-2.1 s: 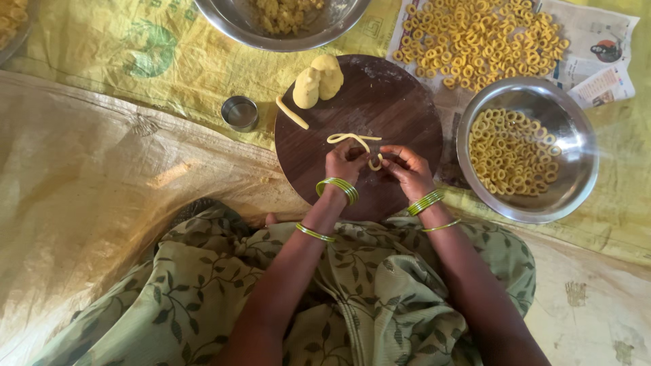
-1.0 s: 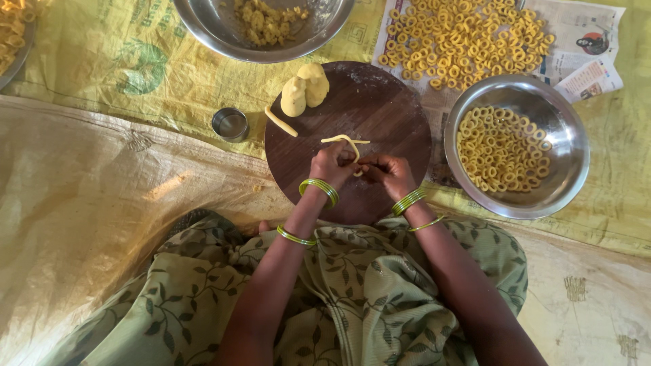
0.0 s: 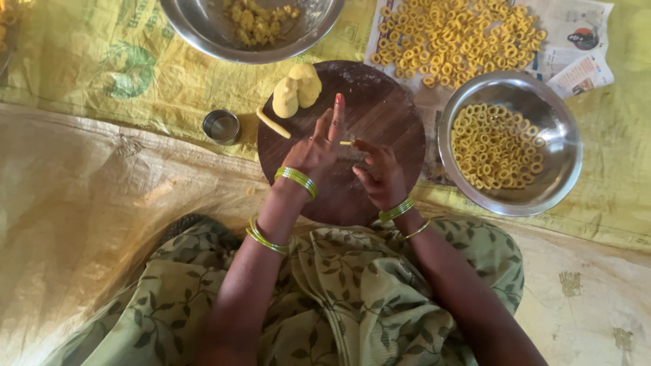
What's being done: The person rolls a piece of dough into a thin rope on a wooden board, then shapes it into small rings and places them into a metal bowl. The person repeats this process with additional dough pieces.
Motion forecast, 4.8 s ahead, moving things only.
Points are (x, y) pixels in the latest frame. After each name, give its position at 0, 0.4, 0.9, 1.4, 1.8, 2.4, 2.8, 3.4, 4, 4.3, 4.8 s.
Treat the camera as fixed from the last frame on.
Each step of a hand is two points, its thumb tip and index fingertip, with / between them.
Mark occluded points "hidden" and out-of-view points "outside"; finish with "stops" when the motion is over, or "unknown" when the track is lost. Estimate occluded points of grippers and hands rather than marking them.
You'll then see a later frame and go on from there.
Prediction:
left hand: (318, 146)/(336, 96) (334, 153)/(345, 104) (322, 141)/(334, 103) (344, 153)/(301, 112) (345, 159)/(308, 118) (346, 161)/(320, 132) (341, 161)/(324, 136) (339, 159)/(315, 126) (343, 167)/(328, 137) (345, 169)/(331, 138) (343, 163)/(321, 131)
right hand: (356, 168)/(359, 145) (355, 165)/(354, 156) (359, 167)/(355, 161) (359, 168)/(360, 155) (363, 162)/(362, 153) (364, 160)/(360, 151) (376, 153)/(370, 144) (367, 159)/(361, 151) (357, 169)/(352, 161) stops

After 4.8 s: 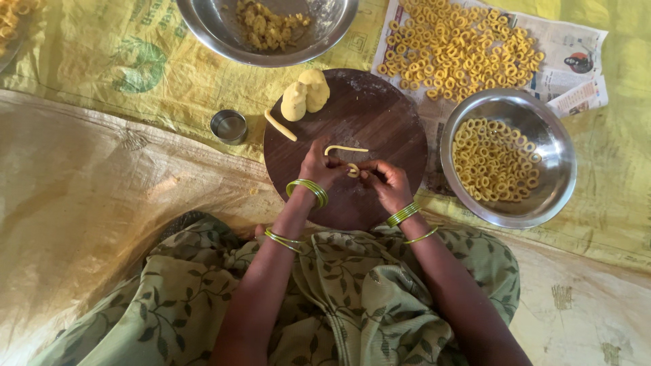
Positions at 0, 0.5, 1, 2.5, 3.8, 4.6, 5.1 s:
thin dough rope: (333, 147) (333, 147) (333, 147) (333, 147) (333, 147) (333, 147) (325, 160)
small dough ring: (353, 171) (359, 173) (358, 171) (353, 176) (357, 172) (378, 147) (378, 147)
left hand: (348, 169)/(327, 136) (349, 169)/(332, 135) (352, 171)/(330, 139) (351, 171)/(332, 147) (351, 167)/(332, 143) (333, 153)/(321, 141) (348, 176)/(350, 177)
right hand: (361, 173)/(358, 168) (364, 175)/(361, 165) (366, 173)/(364, 164) (360, 180)/(355, 167) (363, 177)/(361, 162) (406, 155)/(406, 146) (380, 177)/(382, 172)

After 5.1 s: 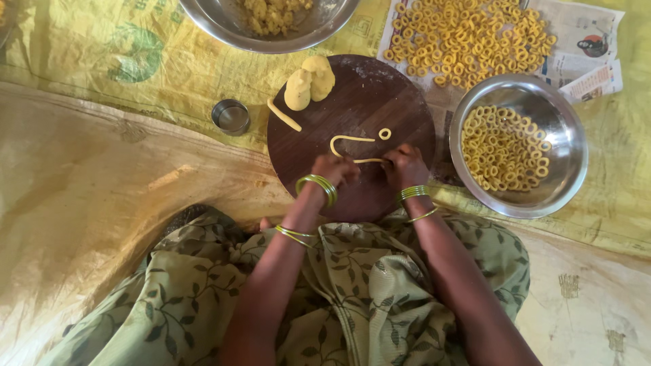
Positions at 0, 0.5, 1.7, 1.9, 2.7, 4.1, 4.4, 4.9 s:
thin dough rope: (335, 151) (336, 150) (333, 154) (343, 155) (347, 149) (361, 138) (363, 140) (357, 140)
left hand: (352, 163)/(354, 164) (351, 159)/(350, 157) (352, 145)/(355, 145) (362, 146)/(362, 142) (355, 148)/(356, 146) (359, 158)/(361, 137) (362, 163)/(361, 140) (339, 171)/(328, 137)
right hand: (385, 163)/(386, 158) (380, 165)/(380, 160) (394, 162)/(399, 154) (383, 162)/(380, 158) (385, 156)/(384, 148) (373, 164)/(368, 159) (373, 165)/(368, 159) (367, 169)/(367, 155)

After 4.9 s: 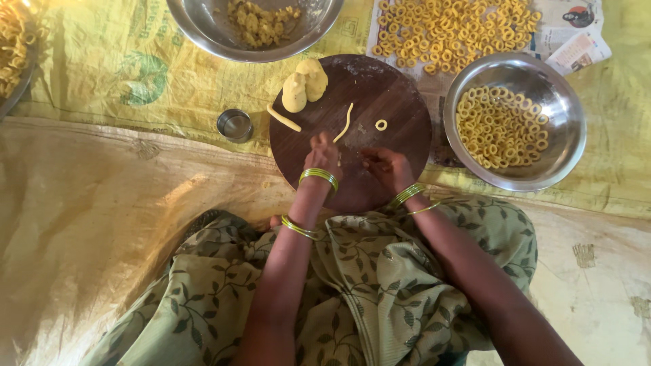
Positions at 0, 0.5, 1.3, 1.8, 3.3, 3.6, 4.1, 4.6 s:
thin dough rope: (343, 131) (343, 146) stops
left hand: (338, 168)/(324, 138) (338, 161)/(342, 102) (353, 151)/(313, 121) (352, 153)/(319, 126) (353, 152)/(340, 135) (358, 155)/(330, 131) (352, 151)/(347, 136) (353, 158)/(341, 137)
right hand: (365, 163)/(363, 151) (357, 167)/(350, 157) (362, 158)/(361, 144) (367, 155)/(363, 144) (366, 159)/(362, 150) (366, 157)/(363, 150) (375, 148)/(372, 143) (367, 156)/(361, 150)

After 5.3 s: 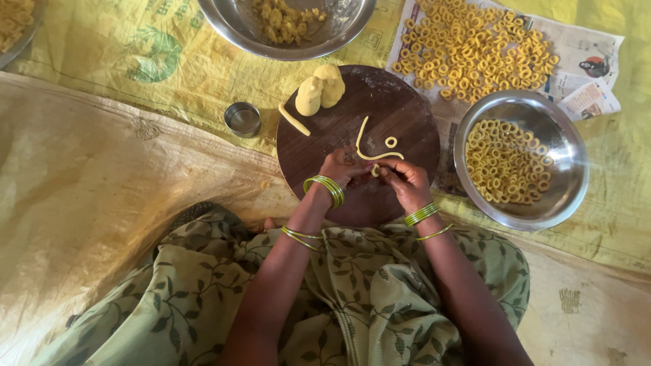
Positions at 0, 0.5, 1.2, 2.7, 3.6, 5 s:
small dough ring: (375, 171) (370, 174) (411, 152) (372, 142) stops
left hand: (370, 166)/(363, 152) (372, 163)/(356, 147) (365, 159)/(348, 143) (365, 165)/(368, 172) (357, 160)/(364, 164) (368, 166)/(369, 152)
right hand: (383, 170)/(377, 162) (379, 174)/(374, 166) (416, 153)/(416, 147) (385, 185)/(376, 178) (381, 169)/(381, 161) (380, 170)/(375, 166)

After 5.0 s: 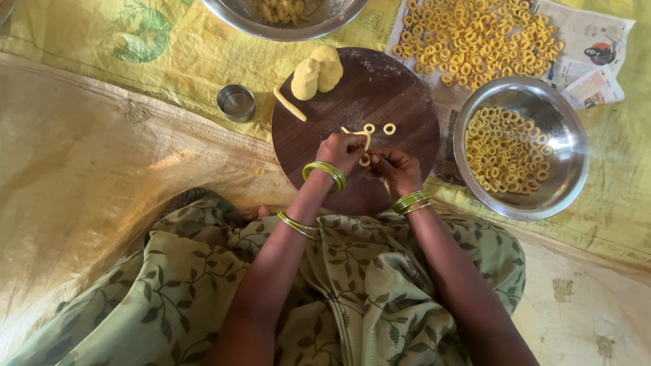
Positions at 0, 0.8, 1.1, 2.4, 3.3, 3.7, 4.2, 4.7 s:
thin dough rope: (365, 136) (353, 151) (354, 155) (363, 168) stops
left hand: (364, 153)/(365, 138) (341, 166)/(333, 114) (339, 160)/(325, 111) (364, 155)/(351, 127) (362, 150)/(345, 116) (364, 146)/(353, 117) (362, 145)/(361, 118) (362, 157)/(356, 131)
right hand: (376, 157)/(371, 153) (354, 171)/(350, 161) (363, 169)/(357, 162) (379, 152)/(378, 139) (386, 149)/(383, 143) (389, 149)/(386, 144) (388, 147)/(384, 142) (375, 156)/(368, 150)

